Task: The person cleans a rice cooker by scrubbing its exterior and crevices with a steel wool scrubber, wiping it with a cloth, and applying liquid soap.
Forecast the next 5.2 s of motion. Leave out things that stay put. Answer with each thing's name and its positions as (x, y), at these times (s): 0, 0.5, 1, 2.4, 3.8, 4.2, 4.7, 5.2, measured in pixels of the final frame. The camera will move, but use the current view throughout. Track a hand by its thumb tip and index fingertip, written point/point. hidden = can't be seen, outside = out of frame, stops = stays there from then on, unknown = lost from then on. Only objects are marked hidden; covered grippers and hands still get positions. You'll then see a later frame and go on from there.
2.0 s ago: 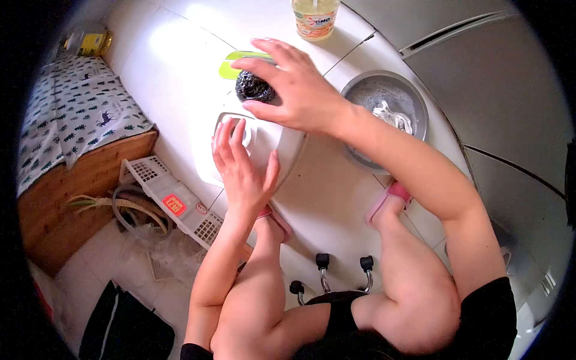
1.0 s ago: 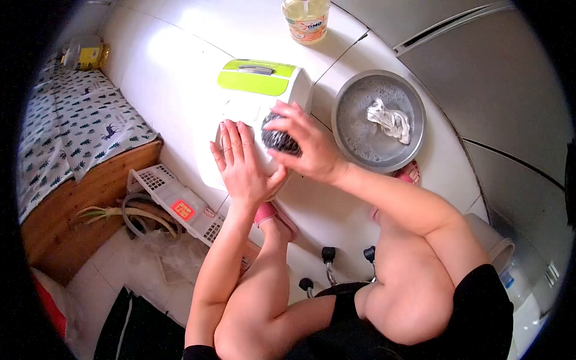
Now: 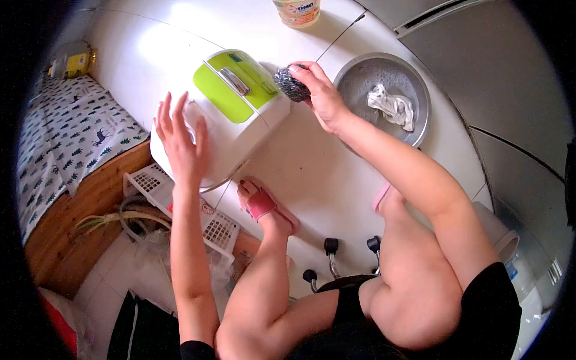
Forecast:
white and green rice cooker: (221, 120) (221, 128) (231, 138) (229, 138) (221, 134) (221, 135) (224, 135) (226, 134)
steel wool scrubber: (292, 83) (286, 103) (260, 137) (274, 89) (269, 117) (263, 109) (245, 81) (256, 75)
left hand: (200, 116)/(186, 94) (192, 109)/(169, 92) (192, 122)/(168, 114) (191, 122)/(167, 114) (201, 112)/(180, 95) (202, 112)/(180, 95) unknown
right hand: (293, 68)/(289, 67) (274, 112)/(291, 86) (253, 155)/(256, 128) (265, 87)/(274, 81) (263, 126)/(268, 105) (263, 119)/(260, 98) (241, 88)/(246, 73) (247, 78)/(258, 66)

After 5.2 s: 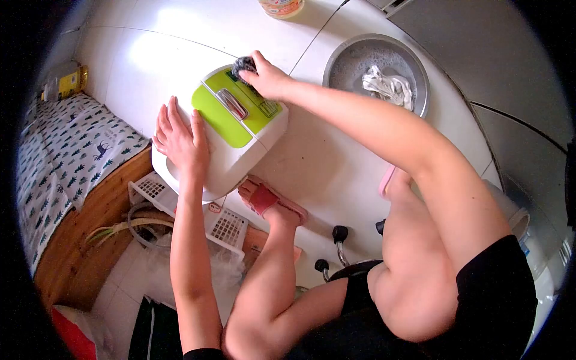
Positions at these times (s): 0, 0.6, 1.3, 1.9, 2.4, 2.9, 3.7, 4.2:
white and green rice cooker: (220, 133) (217, 129) (215, 116) (215, 116) (215, 116) (205, 129) (200, 133) (200, 135)
steel wool scrubber: (246, 70) (303, 63) outside outside (278, 21) (223, 81) (199, 102) (230, 77)
left hand: (196, 113)/(173, 99) (201, 116)/(177, 97) outside outside (196, 1)/outside (184, 103)/(179, 88) stops
right hand: (236, 74)/(247, 61) (323, 44)/(296, 45) outside outside (286, 16)/(274, 7) (218, 88)/(216, 74) (200, 104)/(188, 96) (221, 87)/(217, 76)

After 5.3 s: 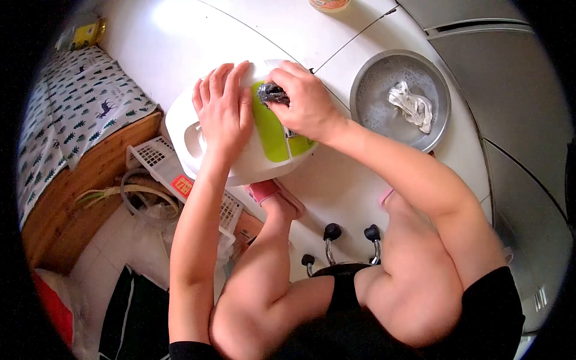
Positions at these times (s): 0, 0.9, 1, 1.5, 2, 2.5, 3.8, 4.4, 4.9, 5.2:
white and green rice cooker: (243, 122) (247, 120) (248, 119) (251, 121) (253, 120) (251, 118) (268, 112) (273, 109) stops
steel wool scrubber: (273, 94) (317, 84) (302, 82) (281, 87) (307, 91) (309, 86) (301, 66) (257, 79) (310, 73) (266, 63)
right hand: (266, 94)/(271, 82) (303, 86)/(315, 75) (290, 93)/(303, 68) (285, 89)/(275, 79) (310, 89)/(299, 80) (297, 90)/(307, 71) (289, 65)/(296, 57) (249, 83)/(253, 66) (306, 64)/(309, 63) (256, 68)/(264, 60)

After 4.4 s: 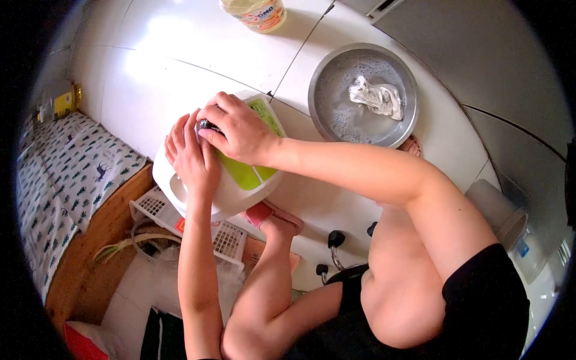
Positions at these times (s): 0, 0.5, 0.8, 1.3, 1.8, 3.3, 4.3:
white and green rice cooker: (220, 156) (222, 156) (223, 156) (219, 160) (216, 156) (190, 144) (194, 145)
steel wool scrubber: (209, 127) (265, 98) (216, 107) (232, 90) (228, 92) (261, 105) (224, 114)
left hand: (204, 134)/(197, 111) (203, 133)/(197, 112) (204, 133)/(198, 111) (204, 133)/(175, 110) (204, 134)/(169, 114) (180, 117)/(160, 102) (181, 117)/(163, 102)
right hand: (203, 133)/(202, 116) (259, 91)/(262, 89) (208, 115)/(214, 104) (221, 94)/(226, 87) (216, 96)/(222, 90) (249, 106)/(261, 96) (221, 119)/(221, 104)

